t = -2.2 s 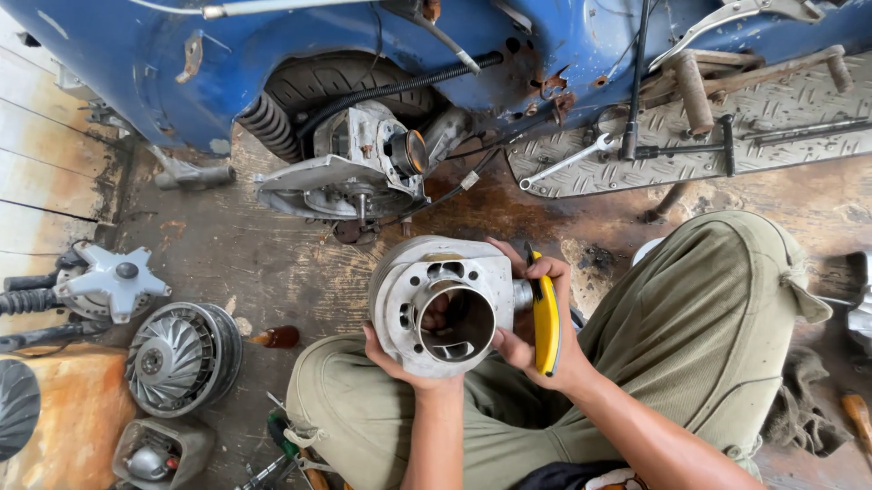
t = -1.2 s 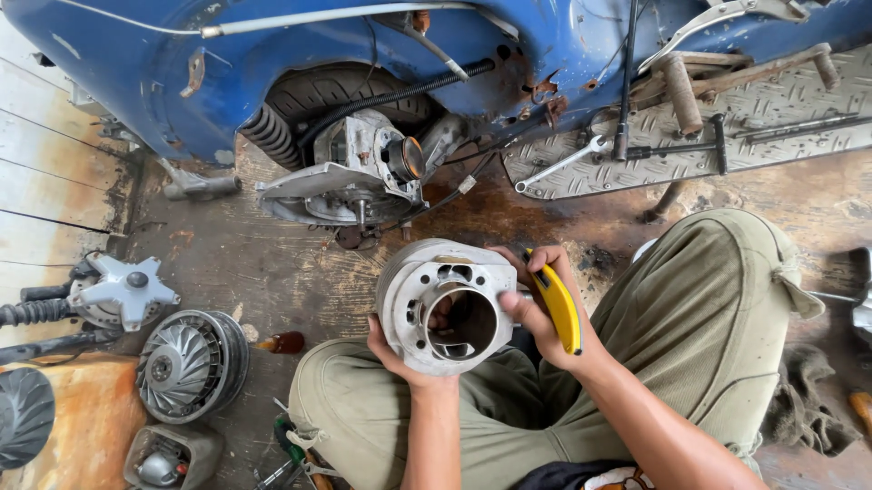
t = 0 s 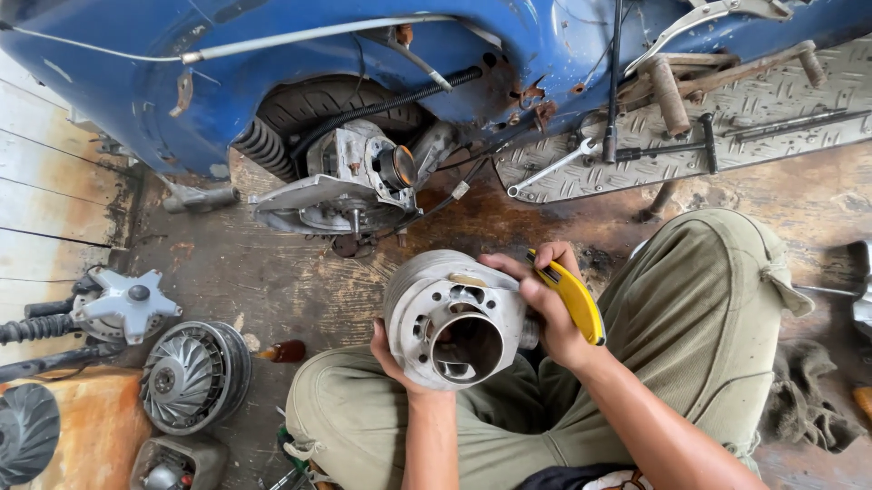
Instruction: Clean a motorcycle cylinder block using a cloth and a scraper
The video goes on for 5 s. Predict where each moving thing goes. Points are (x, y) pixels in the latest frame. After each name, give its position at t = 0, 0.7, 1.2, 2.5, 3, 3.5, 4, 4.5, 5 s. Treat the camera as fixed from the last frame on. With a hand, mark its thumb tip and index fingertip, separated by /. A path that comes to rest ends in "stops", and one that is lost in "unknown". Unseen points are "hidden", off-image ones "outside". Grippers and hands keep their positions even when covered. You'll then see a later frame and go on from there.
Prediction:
silver finned cylinder block: (455, 320) (456, 341) (448, 318) (436, 313) stops
yellow utility knife: (574, 298) (580, 328) (560, 313) (542, 306) (556, 301) (548, 304) (547, 320) stops
right hand: (527, 279)/(542, 265) (528, 325)/(545, 297) (518, 298)/(527, 276) (506, 292)/(525, 270) (514, 309)/(528, 270) (502, 314)/(523, 280) (509, 328)/(528, 286) (501, 323)/(517, 284) (518, 320)/(527, 283)

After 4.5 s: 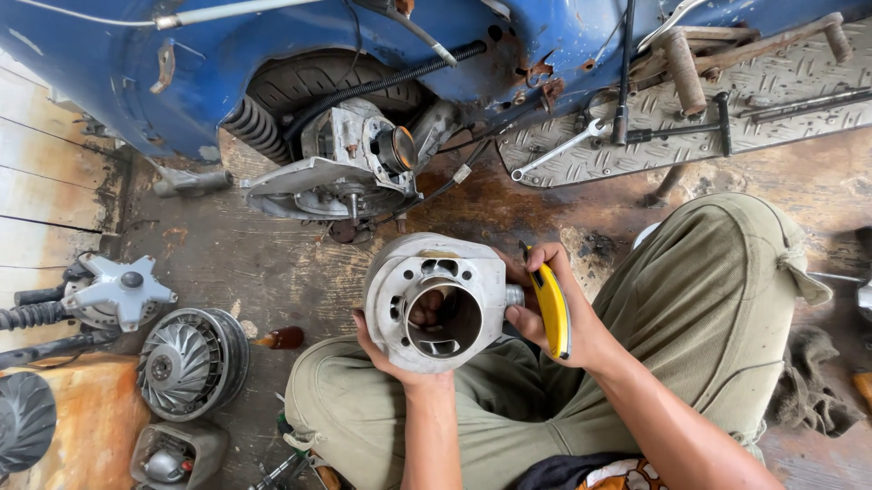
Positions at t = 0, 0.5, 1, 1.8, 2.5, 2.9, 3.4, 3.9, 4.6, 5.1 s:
yellow utility knife: (552, 306) (553, 300) (557, 299) (625, 289) (592, 306) (596, 305) (595, 310) (592, 320) (594, 309) (592, 309)
left hand: (341, 295)/(374, 268) (346, 296)/(377, 269) (348, 294)/(379, 266) (349, 300)/(377, 271) (351, 306)/(376, 276) (356, 310)/(382, 271) (350, 306)/(381, 275) (354, 310)/(380, 272) stops
right hand: (507, 310)/(524, 269) (524, 307)/(534, 268) (520, 306)/(531, 263) (568, 287)/(571, 254) (519, 306)/(526, 290) (524, 308)/(528, 284) (527, 312)/(528, 291) (526, 314)/(516, 291) (521, 306)/(535, 293) (520, 312)/(528, 299)

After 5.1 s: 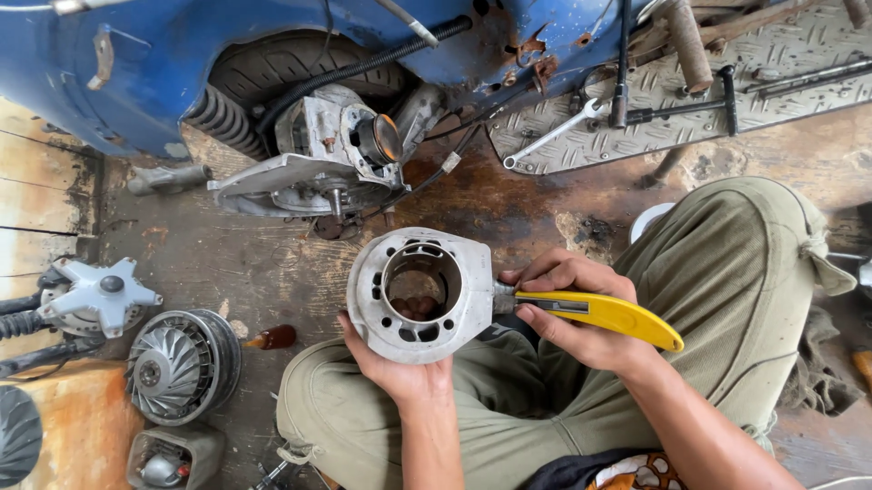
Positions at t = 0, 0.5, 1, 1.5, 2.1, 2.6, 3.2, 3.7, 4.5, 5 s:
silver finned cylinder block: (421, 294) (421, 295) (425, 296) (428, 297) (426, 297) (430, 296) (431, 297) (432, 298) (440, 298) (442, 298)
yellow utility knife: (601, 312) (601, 315) (604, 307) (612, 301) (616, 332) (618, 334) (619, 324) (620, 304) (619, 287) (620, 284)
left hand: (345, 322)/(371, 276) (347, 320)/(371, 276) (350, 320)/(375, 276) (351, 318)/(374, 278) (342, 314)/(376, 286) (338, 316)/(383, 301) (344, 319)/(379, 289) (348, 317)/(382, 288) (356, 316)/(383, 275) (359, 316)/(387, 274)
right hand: (521, 316)/(531, 301) (522, 314)/(531, 301) (528, 303)/(538, 289) (534, 307)/(541, 290) (530, 313)/(539, 297) (533, 313)/(539, 299) (535, 309)/(534, 297) (537, 312)/(534, 297) (538, 307)/(542, 285) (541, 307)/(541, 284)

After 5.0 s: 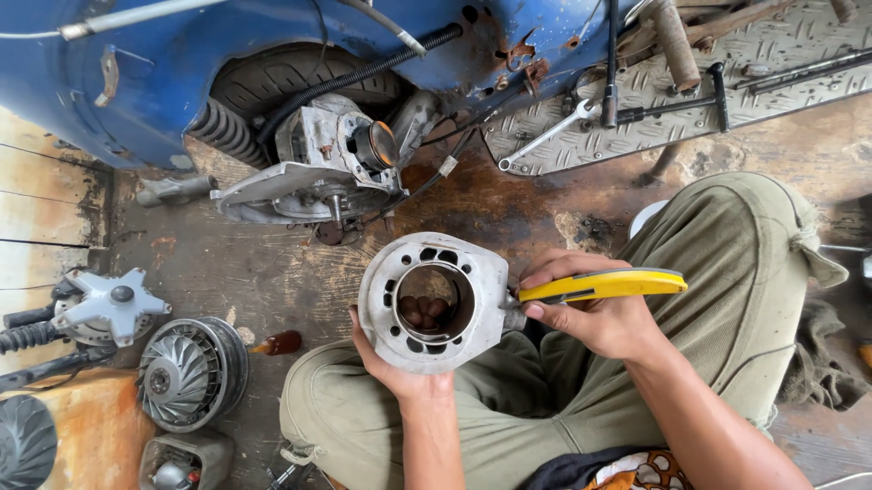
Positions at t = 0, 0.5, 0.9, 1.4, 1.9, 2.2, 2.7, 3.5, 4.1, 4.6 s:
silver finned cylinder block: (435, 302) (437, 303) (437, 302) (437, 305) (386, 289) (361, 299) (436, 278) (469, 251) (475, 262) (479, 270)
yellow utility knife: (604, 284) (604, 285) (614, 276) (571, 302) (532, 262) (494, 239) (528, 246) (551, 231) (561, 248) (565, 259)
left hand: (353, 321)/(380, 280) (354, 321)/(382, 278) (357, 321)/(386, 278) (326, 317)/(387, 308) (291, 309)/(313, 280) (256, 322)/(287, 284) (305, 272)/(352, 232) (431, 308)/(399, 244) (450, 301)/(399, 239) (421, 296)/(406, 241)
right hand: (528, 308)/(527, 286) (527, 306)/(526, 286) (537, 305)/(536, 287) (502, 287)/(522, 234) (492, 268)/(484, 241) (452, 233)/(446, 224) (493, 241)/(473, 250) (523, 232)/(498, 227) (533, 257)/(532, 208) (551, 253)/(522, 260)

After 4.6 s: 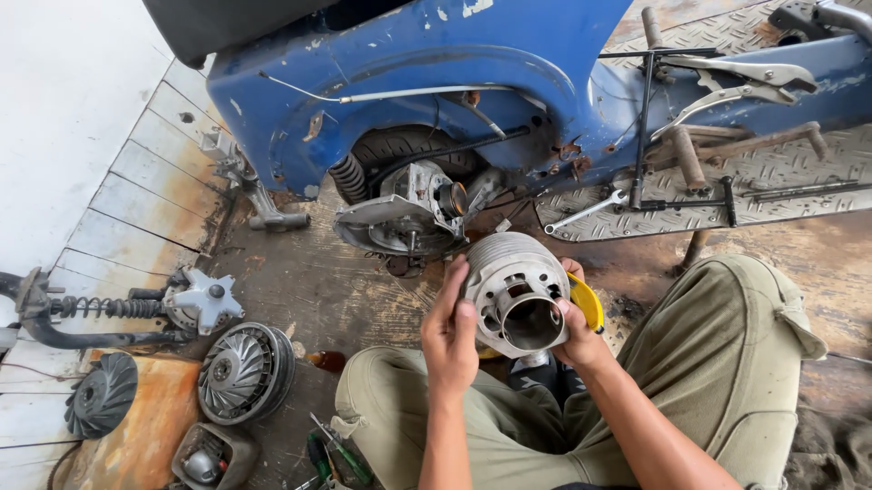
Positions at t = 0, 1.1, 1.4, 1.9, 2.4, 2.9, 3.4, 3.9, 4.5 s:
silver finned cylinder block: (516, 294) (507, 311) (510, 313) (502, 319) (502, 321) (498, 319) (498, 310) stops
yellow utility knife: (586, 301) (574, 304) (578, 305) (570, 312) (569, 310) (568, 318) (562, 323) stops
left hand: (471, 300)/(467, 259) (457, 281)/(474, 277) (472, 310)/(474, 291) (473, 300)/(461, 296) (462, 306)/(463, 300) (465, 309)/(459, 301) (450, 299)/(455, 295) stops
right hand: (575, 293)/(551, 299) (547, 321)/(540, 269) (549, 317)/(544, 268) (535, 330)/(540, 277) (539, 328)/(533, 273) (532, 338)/(543, 278) (516, 337)/(552, 283) stops

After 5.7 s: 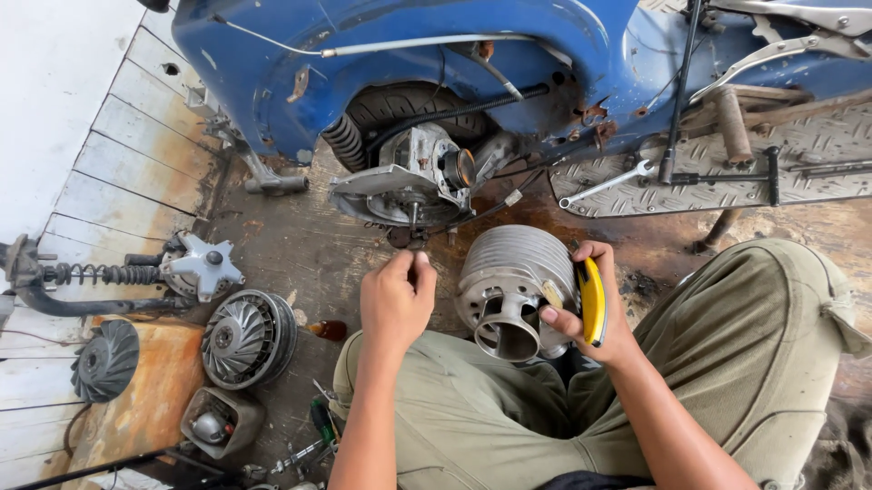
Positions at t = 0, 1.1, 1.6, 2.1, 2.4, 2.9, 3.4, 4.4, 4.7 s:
silver finned cylinder block: (516, 291) (515, 292) (515, 291) (516, 292) (514, 295) (447, 296) (332, 349) (319, 355) (326, 353)
yellow utility knife: (593, 299) (588, 300) (589, 299) (590, 300) (584, 302) (527, 280) (472, 308) (462, 298) hidden
brown cloth: hidden hidden hidden hidden hidden hidden (412, 390) (371, 315) (309, 313)
left hand: (422, 261)/(424, 276) (474, 271)/(476, 272) (456, 267)/(459, 271) (458, 263)/(459, 280) (457, 263)/(458, 281) (448, 322)/(381, 238) (338, 337)/(287, 295) (323, 363)/(285, 309) (329, 356)/(296, 302)
right hand: (545, 310)/(579, 261) (541, 311)/(577, 261) (544, 311)/(574, 262) (541, 314)/(573, 261) (533, 319)/(567, 263) (483, 288)/(497, 241) (468, 308)/(487, 300) (387, 288)/(387, 292) (357, 306)/(346, 304)

